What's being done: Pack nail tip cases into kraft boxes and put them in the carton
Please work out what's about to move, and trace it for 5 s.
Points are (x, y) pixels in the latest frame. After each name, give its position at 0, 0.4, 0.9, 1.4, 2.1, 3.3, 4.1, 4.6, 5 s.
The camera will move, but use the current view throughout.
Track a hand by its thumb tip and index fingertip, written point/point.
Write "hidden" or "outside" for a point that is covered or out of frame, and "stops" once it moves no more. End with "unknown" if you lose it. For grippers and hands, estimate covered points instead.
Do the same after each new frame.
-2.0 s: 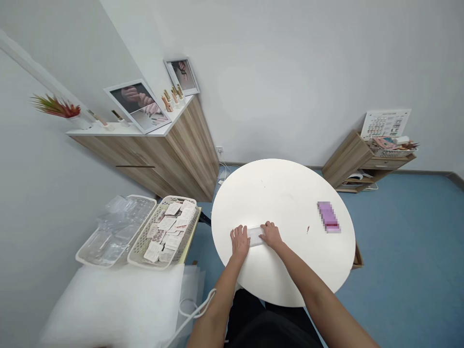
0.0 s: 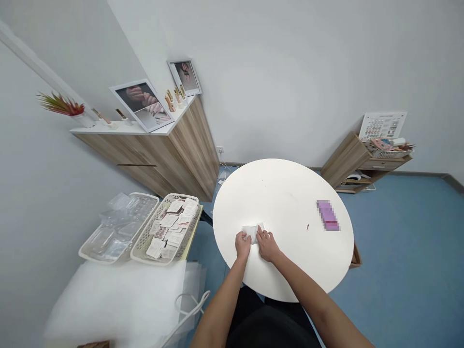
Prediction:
nail tip case in white bubble wrap: (252, 234) (257, 230) (256, 231) (256, 219) (255, 215) (257, 207) stops
left hand: (247, 237)/(247, 235) (256, 243)/(259, 229) (254, 242)/(262, 230) (253, 220)/(256, 213) (250, 234)/(256, 220) (157, 310)/(164, 297) outside outside outside
right hand: (261, 248)/(254, 234) (263, 248)/(254, 235) (268, 242)/(258, 231) (258, 220)/(256, 218) (259, 222)/(254, 216) (197, 253)/(192, 252) outside outside outside

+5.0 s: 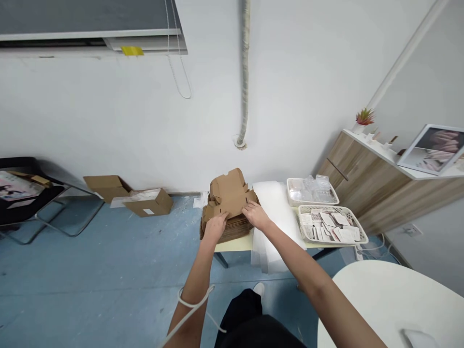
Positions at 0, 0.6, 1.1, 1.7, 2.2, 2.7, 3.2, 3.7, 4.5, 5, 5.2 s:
folding kraft mailer box: (230, 197) (242, 197) (355, 235) outside outside outside outside outside outside stops
left hand: (223, 220)/(229, 214) (230, 222)/(237, 213) (318, 234)/(333, 233) outside outside outside outside outside outside outside outside
right hand: (246, 212)/(243, 215) (266, 210)/(258, 212) (387, 259)/(375, 261) outside outside outside outside outside outside outside outside

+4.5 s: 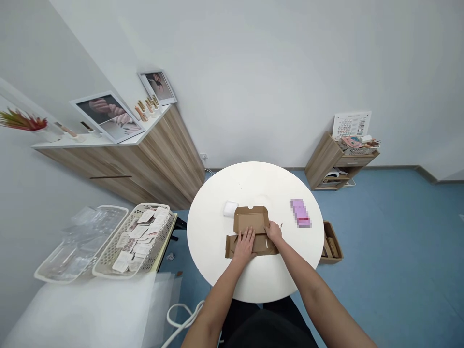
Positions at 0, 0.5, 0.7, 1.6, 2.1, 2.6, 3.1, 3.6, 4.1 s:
left hand: (256, 252)/(257, 230) (256, 253)/(256, 230) (256, 253)/(256, 230) (255, 252)/(255, 230) (256, 253)/(256, 230) (255, 255)/(255, 230) (257, 260)/(254, 230) (258, 259)/(255, 231) (256, 263)/(253, 233)
right hand: (266, 228)/(265, 225) (271, 225)/(270, 229) (275, 233)/(272, 231) (272, 251)/(271, 243) (280, 248)/(276, 241) unknown

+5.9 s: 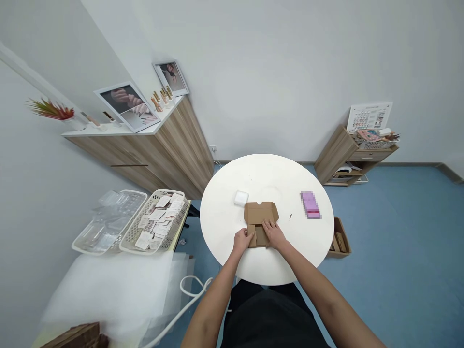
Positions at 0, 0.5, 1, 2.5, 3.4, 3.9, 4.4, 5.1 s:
nail tip case in white bubble wrap: (241, 198) (241, 198) (241, 198) (258, 222) (262, 226) (259, 229) stops
folding kraft mailer box: (260, 226) (260, 226) (260, 225) (261, 216) (263, 213) (262, 215) (262, 215) (264, 228)
left hand: (252, 233)/(250, 232) (248, 234)/(247, 233) (245, 225)/(245, 224) (258, 220)/(258, 213) (259, 221)/(260, 218) (248, 199)/(243, 197) unknown
right hand: (267, 249)/(261, 222) (267, 250)/(260, 222) (266, 249)/(261, 221) (266, 239)/(265, 211) (266, 226)/(269, 211) (278, 195)/(276, 199) (275, 199)/(273, 199) (279, 219)/(274, 214)

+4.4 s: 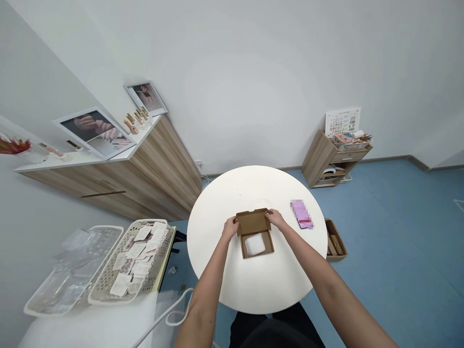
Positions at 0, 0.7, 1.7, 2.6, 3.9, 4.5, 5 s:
folding kraft mailer box: (254, 233) (257, 249) (259, 258) (258, 247) (256, 249) (257, 253) (268, 254)
right hand: (266, 215)/(265, 215) (272, 237)/(266, 232) (281, 272)/(271, 250) (270, 236)/(268, 240) (275, 247)/(267, 237) (276, 255)/(267, 241) (287, 261)/(279, 250)

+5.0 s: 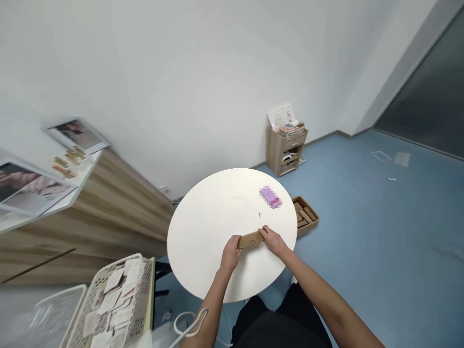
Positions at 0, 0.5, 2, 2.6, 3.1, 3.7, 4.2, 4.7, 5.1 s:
folding kraft mailer box: (250, 240) (322, 224) (297, 212) (298, 214) (298, 214) (298, 214) hidden hidden hidden
left hand: (239, 248)/(244, 237) (309, 234)/(314, 221) (299, 216)/(291, 217) unknown
right hand: (267, 238)/(259, 232) (341, 230)/(330, 217) (304, 210)/(303, 210) (310, 212)/(308, 212) (320, 201)/(319, 203) (301, 237)/(298, 239) (246, 320)/(244, 321) (186, 331)/(187, 330) (145, 332)/(147, 332)

